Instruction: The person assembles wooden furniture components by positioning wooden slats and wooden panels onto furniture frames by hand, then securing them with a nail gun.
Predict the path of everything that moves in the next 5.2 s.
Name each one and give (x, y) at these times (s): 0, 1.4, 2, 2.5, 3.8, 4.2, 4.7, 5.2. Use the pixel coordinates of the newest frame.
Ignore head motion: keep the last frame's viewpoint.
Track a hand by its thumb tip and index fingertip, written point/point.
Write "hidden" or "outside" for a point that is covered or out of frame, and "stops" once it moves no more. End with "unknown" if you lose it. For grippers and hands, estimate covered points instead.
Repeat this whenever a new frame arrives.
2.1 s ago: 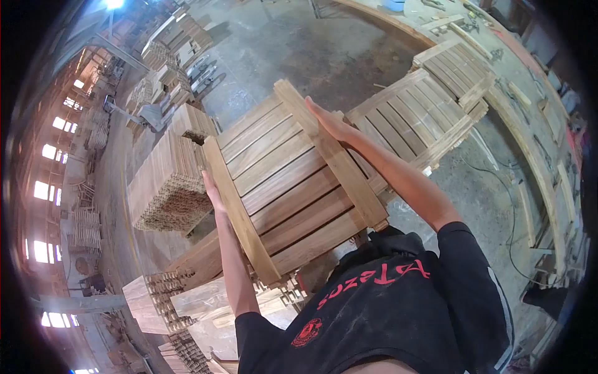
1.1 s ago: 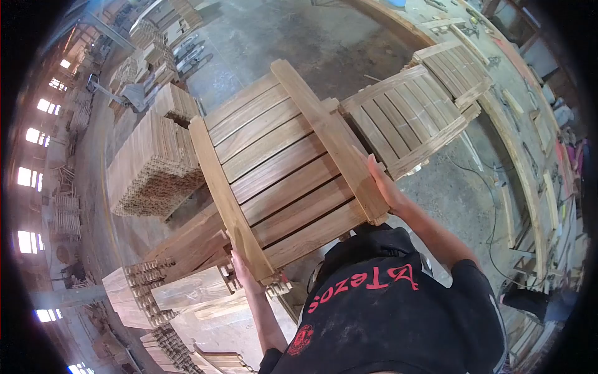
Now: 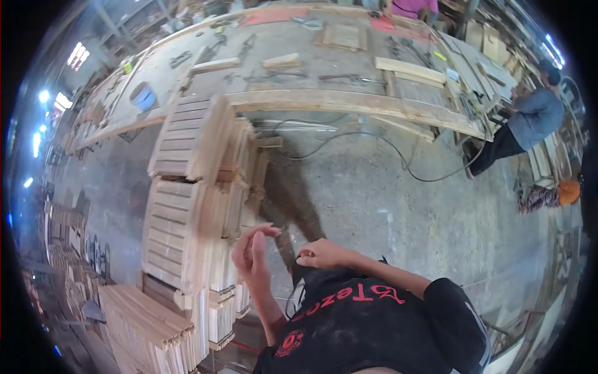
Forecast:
slatted wooden panel: (342, 35) (347, 18) (408, 11) (430, 31) (431, 77) (430, 78) (425, 84) (422, 90)
left hand: (259, 236)/(269, 228) (350, 48)/(353, 51) (393, 41)/(394, 42) (414, 57)/(407, 57) (409, 84)/(398, 86) (406, 86)/(400, 88) (396, 82)/(390, 82) (400, 85)/(394, 87)
right hand: (301, 262)/(301, 256) (360, 35)/(359, 39) (413, 42)/(409, 46) (434, 58)/(434, 57) (439, 98)/(438, 97) stops

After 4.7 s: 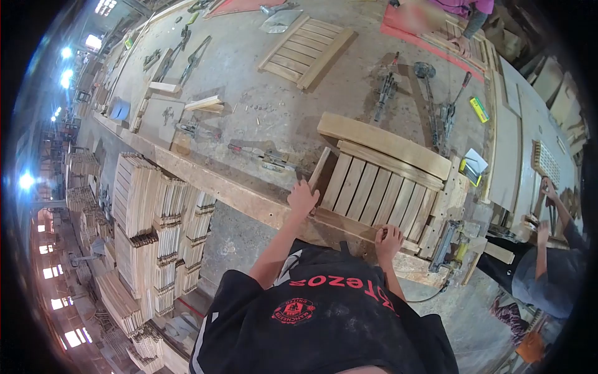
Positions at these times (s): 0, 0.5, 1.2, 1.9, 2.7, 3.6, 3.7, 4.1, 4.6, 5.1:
short straight wooden strip: (318, 171) (330, 170) (330, 167) (331, 164) (330, 170) stops
small wooden shim: hidden hidden (268, 108) (276, 126) hidden (403, 181) (404, 180) (396, 177) (392, 179) (352, 171)
left hand: (313, 190)/(305, 187) (324, 191)/(318, 187) (326, 190)/(324, 187) (321, 191)/(319, 188) stops
right hand: (382, 231)/(385, 228) (381, 229)/(384, 228) (265, 110)/(272, 108) (273, 125)/(278, 127) (375, 217)/(373, 215) (401, 180)/(401, 183) (400, 179)/(400, 182) (396, 177)/(398, 180) (391, 183)/(391, 186) (351, 174)/(349, 174)

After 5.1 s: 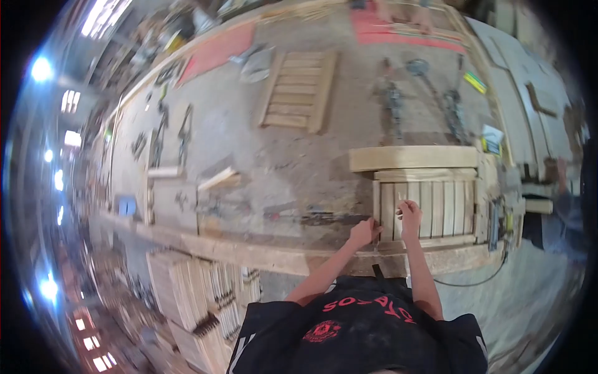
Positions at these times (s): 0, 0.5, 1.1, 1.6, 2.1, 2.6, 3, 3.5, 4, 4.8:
small wooden shim: (401, 199) (316, 168) (320, 194) (382, 203) (449, 191) (443, 184) (436, 188) (442, 184) (445, 187) hidden
left hand: (381, 229)/(372, 226) (281, 201)/(281, 205) (253, 176)/(249, 176) (377, 209)/(380, 202) (383, 208)/(380, 200) (378, 222)/(377, 217) (375, 223)/(375, 217) (370, 223)/(368, 219) (371, 223)/(370, 220) (340, 230)/(339, 228)
right hand: (401, 202)/(400, 203) (318, 170)/(323, 171) (318, 195)/(321, 193) (383, 209)/(382, 204) (449, 191)/(448, 190) (441, 185)/(440, 185) (436, 188)/(434, 188) (439, 185)/(438, 187) (443, 187)/(442, 188) (362, 184)/(357, 182)

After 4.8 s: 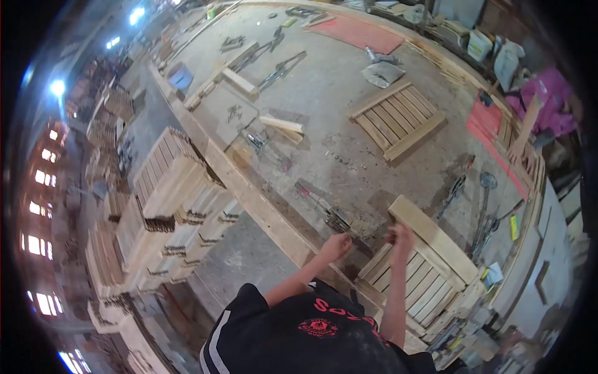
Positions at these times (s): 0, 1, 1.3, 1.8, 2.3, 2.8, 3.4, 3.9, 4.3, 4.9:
small wooden shim: hidden (391, 259) (410, 289) (438, 277) (434, 272) (407, 251) (346, 201) (334, 217) (401, 277) (438, 274)
left hand: (349, 245)/(348, 243) (303, 185)/(297, 180) (305, 185)/(300, 182) (304, 185)/(301, 182) (304, 185)/(301, 182) (370, 215)/(369, 209) (339, 201)/(340, 205) (260, 191)/(233, 200) (250, 200)/(252, 201) (246, 201)/(244, 200)
right hand: (401, 227)/(398, 222) (397, 264)/(393, 268) (414, 289)/(410, 288) (435, 277)/(431, 279) (433, 271)/(430, 274) (408, 249)/(400, 256) (346, 203)/(346, 212) (334, 215)/(336, 228) (404, 276)/(397, 279) (440, 274)/(438, 276)

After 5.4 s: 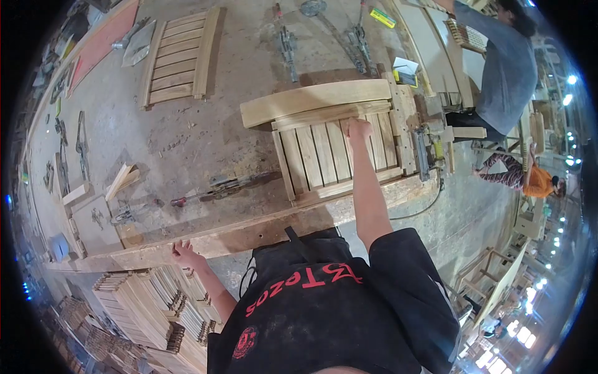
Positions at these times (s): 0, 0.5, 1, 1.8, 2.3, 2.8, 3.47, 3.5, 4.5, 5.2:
red-handled toggle clamp: (224, 187) (224, 187) (224, 187) (223, 187) (235, 182) (239, 177) (256, 170) (256, 169) (254, 175) (159, 121)
small wooden shim: (347, 123) (340, 122) (376, 177) hidden hidden hidden hidden hidden hidden hidden
left hand: (176, 244)/(175, 242) (196, 219)/(192, 218) (178, 212)/(179, 214) (156, 217)/(167, 203) (189, 195)/(204, 189) (231, 185)/(234, 189) (250, 195)/(246, 199) (251, 193)/(247, 197) (262, 171)/(261, 175) (277, 1)/(270, 5)
right hand: (351, 121)/(350, 123) (341, 125)/(344, 128) (381, 170)/(376, 175) (321, 134)/(333, 132) (258, 154)/(259, 148) (256, 161)/(259, 155) (343, 182)/(348, 176) (343, 182)/(348, 176) (346, 183)/(349, 177) outside

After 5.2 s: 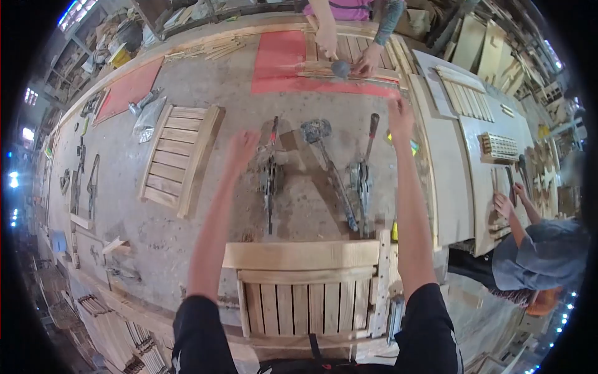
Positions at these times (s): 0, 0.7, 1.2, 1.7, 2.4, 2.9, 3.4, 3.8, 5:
pneumatic nail gun: (398, 313) (398, 313) (398, 313) (407, 305) (381, 309) (363, 313) (321, 307) (290, 306) (285, 358)
red-handled toggle clamp: (123, 273) (123, 273) (123, 273) (204, 313) (200, 311) (198, 312) (190, 318) (183, 322) (173, 328)
left hand: (257, 134)/(254, 134) (260, 179)/(263, 191) (245, 239)/(247, 244) (216, 312)/(215, 313) (200, 304)/(204, 305) (202, 305)/(203, 305) (202, 306)/(202, 305) (199, 306)/(201, 305) (204, 308)/(207, 307)
right hand: (392, 95)/(394, 102) (356, 178)/(359, 188) (434, 261)/(433, 261) (415, 307)/(423, 299) (378, 308)/(379, 311) (355, 314)/(357, 317) (310, 313)/(314, 313) (276, 313)/(284, 312) (282, 372)/(282, 357)

